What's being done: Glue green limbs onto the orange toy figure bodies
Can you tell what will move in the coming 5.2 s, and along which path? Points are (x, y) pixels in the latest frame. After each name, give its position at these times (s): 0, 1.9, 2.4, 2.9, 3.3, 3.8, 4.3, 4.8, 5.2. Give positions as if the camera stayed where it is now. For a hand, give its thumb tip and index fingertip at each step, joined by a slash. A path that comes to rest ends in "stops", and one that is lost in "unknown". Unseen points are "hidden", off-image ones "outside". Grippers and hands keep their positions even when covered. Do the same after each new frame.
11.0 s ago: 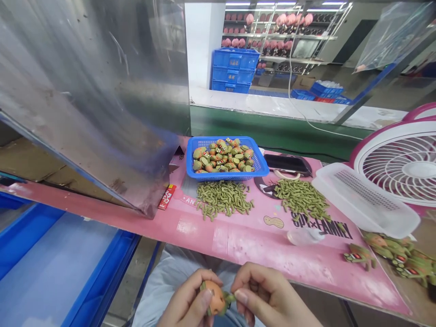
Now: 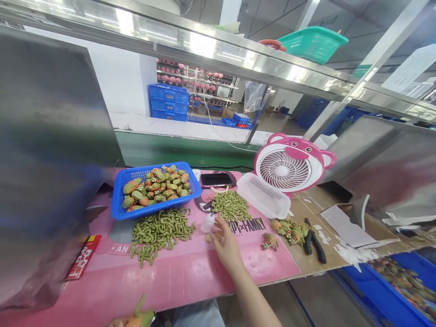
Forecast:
orange and green toy figure: hidden hidden (167, 309) (171, 320) (170, 325) outside (174, 324) (175, 322) (177, 326)
green toy limb: hidden hidden (215, 228) hidden hidden hidden (184, 308) (178, 308) (175, 317)
right hand: (216, 232)/(215, 220) (221, 216)/(220, 216) (219, 230)/(214, 227) (186, 299)/(173, 317) (183, 302)/(175, 326) (181, 310)/outside (193, 306)/(182, 289) outside/(184, 310) outside/(188, 320)

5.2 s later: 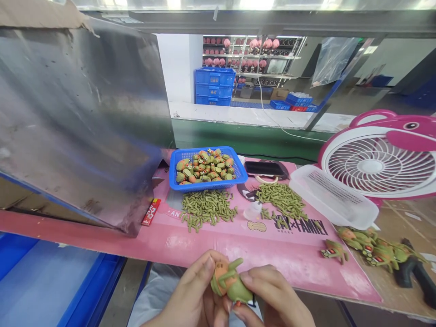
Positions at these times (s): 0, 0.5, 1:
green toy limb: (228, 275) (232, 272) (242, 282)
left hand: (215, 254)/(228, 272) (215, 267)/(223, 285) (232, 304)/(226, 288)

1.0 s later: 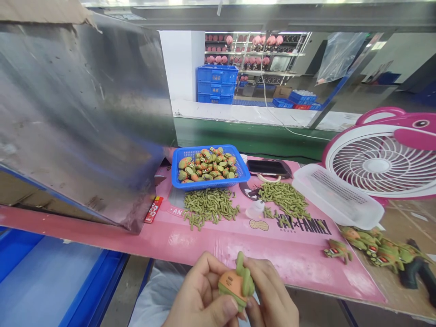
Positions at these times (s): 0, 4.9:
orange and green toy figure: (235, 286) (347, 285)
right hand: (250, 294)/(243, 261) (332, 288)/(319, 275)

